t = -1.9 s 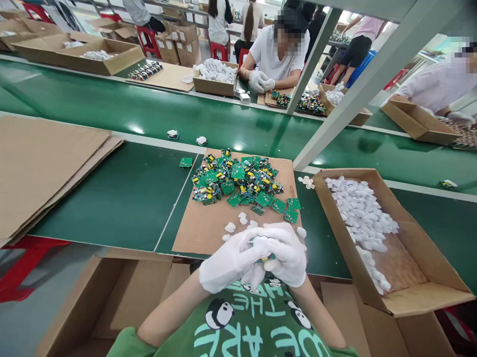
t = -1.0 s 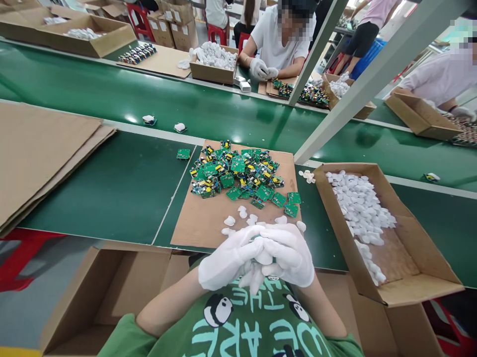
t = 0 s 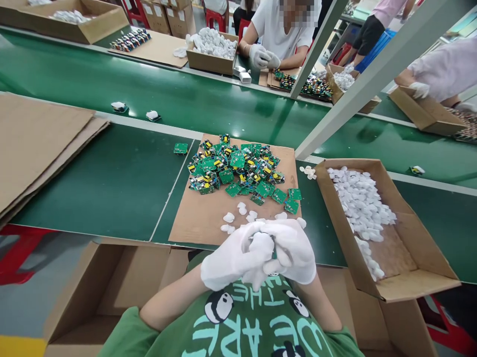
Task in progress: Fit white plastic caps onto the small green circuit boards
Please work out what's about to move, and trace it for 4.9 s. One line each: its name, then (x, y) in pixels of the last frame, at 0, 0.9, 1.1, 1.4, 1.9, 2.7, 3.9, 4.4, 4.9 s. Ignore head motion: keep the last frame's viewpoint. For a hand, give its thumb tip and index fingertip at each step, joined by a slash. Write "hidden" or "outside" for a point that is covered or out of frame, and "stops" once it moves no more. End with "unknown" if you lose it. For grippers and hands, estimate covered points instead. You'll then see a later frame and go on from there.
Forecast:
small green circuit board: (268, 251) (266, 250) (260, 249) (257, 246) (195, 171) (139, 102) stops
white plastic cap: hidden (260, 248) hidden (250, 240) (217, 217) (139, 97) stops
left hand: (281, 250)/(286, 246) (264, 236)/(277, 251) (266, 229)/(274, 253) (279, 256)/(280, 263) (259, 245)/(267, 212) (226, 180)/(224, 178) (256, 225)/(268, 216) (264, 219)/(268, 209) (268, 224)/(268, 210)
right hand: (265, 264)/(266, 232) (269, 275)/(261, 235) (271, 270)/(263, 247) (267, 270)/(257, 239) (252, 239)/(244, 224) (270, 190)/(266, 186) (274, 230)/(277, 229) (270, 230)/(266, 225) (264, 229)/(266, 219)

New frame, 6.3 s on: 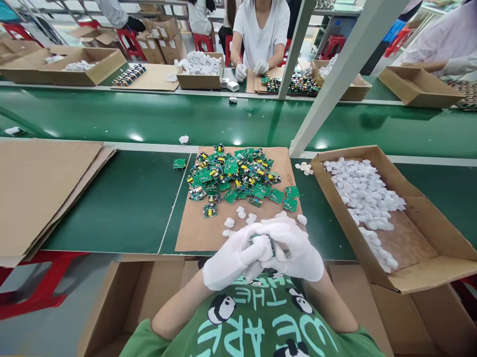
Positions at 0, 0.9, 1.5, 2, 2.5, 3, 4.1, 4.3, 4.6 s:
small green circuit board: (262, 244) (268, 254) (266, 245) (260, 242) (236, 220) (264, 145) (240, 142) stops
white plastic cap: (262, 246) (262, 248) (258, 246) (258, 240) (243, 220) hidden (240, 138) stops
small green circuit board: hidden hidden hidden hidden hidden hidden (223, 205) (223, 209) (245, 226)
white plastic cap: hidden hidden hidden hidden hidden hidden hidden (254, 217) (277, 225)
left hand: (269, 245)/(274, 247) (274, 247)/(284, 256) (270, 235)/(280, 242) (276, 247)/(282, 253) (252, 224)/(258, 203) (225, 206)/(226, 196) (229, 208)/(221, 198) (227, 211)/(217, 193) (240, 221)/(250, 213)
right hand: (263, 260)/(258, 242) (269, 271)/(258, 242) (260, 263)/(262, 228) (268, 266)/(269, 237) (253, 223)/(244, 210) (265, 138)/(265, 138) (254, 219)/(248, 207) (255, 220)/(250, 210) (272, 232)/(271, 216)

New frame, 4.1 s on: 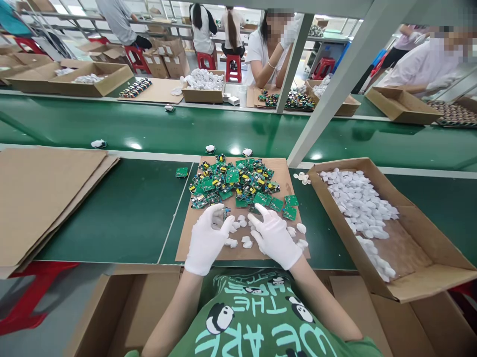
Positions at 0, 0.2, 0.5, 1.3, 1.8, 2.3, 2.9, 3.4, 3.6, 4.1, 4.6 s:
small green circuit board: (225, 213) (226, 217) (250, 233) (255, 241) (257, 246) (257, 248) (251, 244) (261, 252) stops
white plastic cap: hidden (256, 225) (280, 232) (267, 240) (260, 243) (255, 249) (254, 250) (259, 252) stops
left hand: (231, 216)/(224, 206) (231, 219)/(220, 201) (244, 228)/(253, 220) (255, 230)/(265, 226) (256, 233)/(270, 237) (261, 238)/(271, 239) (268, 246)/(269, 250) (266, 239)/(277, 247) (268, 260)/(279, 245) (262, 248)/(276, 247) (275, 265)/(274, 256)
right hand: (255, 228)/(249, 215) (257, 228)/(251, 218) (275, 239)/(273, 223) (269, 242)/(265, 227) (260, 251)/(257, 246) (253, 266)/(251, 255) (256, 271)/(253, 243) (258, 279)/(257, 251) (273, 281)/(263, 259) (267, 279)/(258, 244) (262, 285)/(255, 242)

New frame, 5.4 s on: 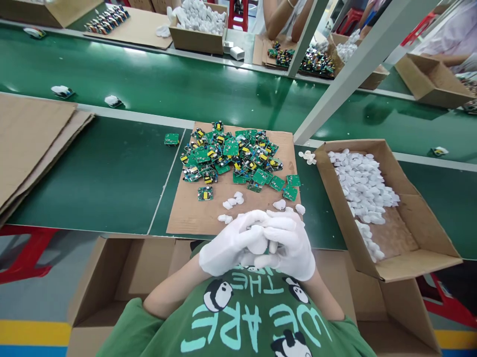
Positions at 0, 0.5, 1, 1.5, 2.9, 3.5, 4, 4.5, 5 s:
small green circuit board: (264, 245) (271, 151) (273, 122) (121, 103) stops
white plastic cap: (258, 242) (196, 178) (152, 133) (119, 99) stops
small green circuit board: (205, 193) (205, 193) (205, 195) (204, 190) (256, 218) (251, 225) (250, 231) (250, 235) (246, 234)
white plastic cap: hidden hidden hidden hidden (268, 218) (263, 224) (256, 235) (253, 235) (249, 231)
left hand: (268, 229)/(272, 234) (239, 200)/(250, 197) (204, 202)/(208, 187) (204, 197)/(197, 183) (267, 224)/(266, 208) (246, 220)/(257, 202) (249, 231)/(267, 205) (253, 218)/(269, 217) (249, 212)/(261, 211)
right hand: (260, 263)/(262, 227) (235, 220)/(225, 204) (270, 129)/(270, 123) (239, 203)/(239, 201) (270, 219)/(268, 213) (264, 229)/(260, 216) (256, 238)/(255, 239) (254, 242)/(252, 234) (262, 234)/(246, 234)

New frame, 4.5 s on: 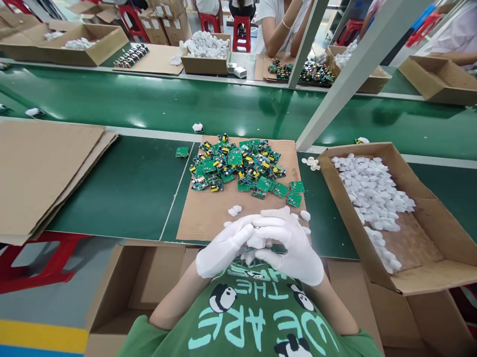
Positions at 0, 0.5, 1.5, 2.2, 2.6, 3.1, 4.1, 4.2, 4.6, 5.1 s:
small green circuit board: (252, 239) (246, 239) (253, 243) (242, 235) (237, 232) (230, 227) (235, 230) (236, 230) hidden hidden
white plastic cap: (256, 240) (249, 237) (248, 240) (247, 241) (244, 234) (234, 228) (239, 231) (236, 234) (235, 236) (234, 241)
right hand: (256, 247)/(253, 238) (264, 239)/(248, 238) (262, 261)/(262, 237) (261, 262)/(253, 238) (261, 262)/(254, 231) (248, 250)/(247, 226) (253, 264)/(249, 251) (247, 266)/(245, 243) (254, 270)/(255, 241) (253, 273)/(248, 234)

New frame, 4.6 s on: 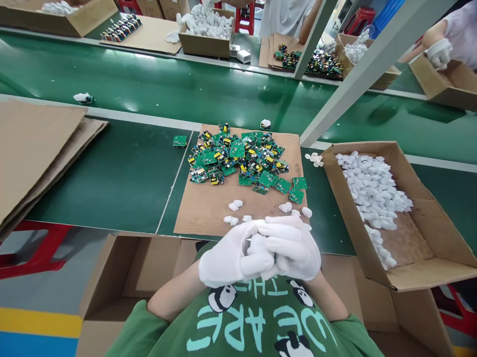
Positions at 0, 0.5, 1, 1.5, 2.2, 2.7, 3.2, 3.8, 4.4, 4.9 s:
small green circuit board: hidden hidden hidden (268, 121) (255, 119) stops
white plastic cap: (257, 245) (255, 250) (243, 227) (250, 166) (255, 115) stops
small green circuit board: (216, 178) (216, 178) (216, 178) (214, 177) (213, 185) (230, 198) (258, 222) (259, 220) (257, 229) (264, 236)
white plastic cap: (236, 205) (236, 205) (236, 205) (236, 205) (234, 207) (251, 210) (272, 218) (270, 222) (262, 233) (260, 237)
left hand: (282, 260)/(273, 269) (268, 255)/(269, 265) (266, 248)/(267, 252) (211, 185)/(211, 171) (212, 188)/(214, 181) (223, 194)/(227, 185) (250, 214)/(261, 203) (255, 221)/(259, 207) (262, 226)/(272, 218) unknown
right hand: (262, 270)/(265, 241) (259, 273)/(256, 234) (254, 246)/(251, 223) (269, 128)/(267, 129) (232, 208)/(232, 204) (248, 219)/(242, 206) (271, 218)/(269, 210) (270, 227)/(270, 211) (257, 237)/(259, 221) (261, 241)/(264, 226)

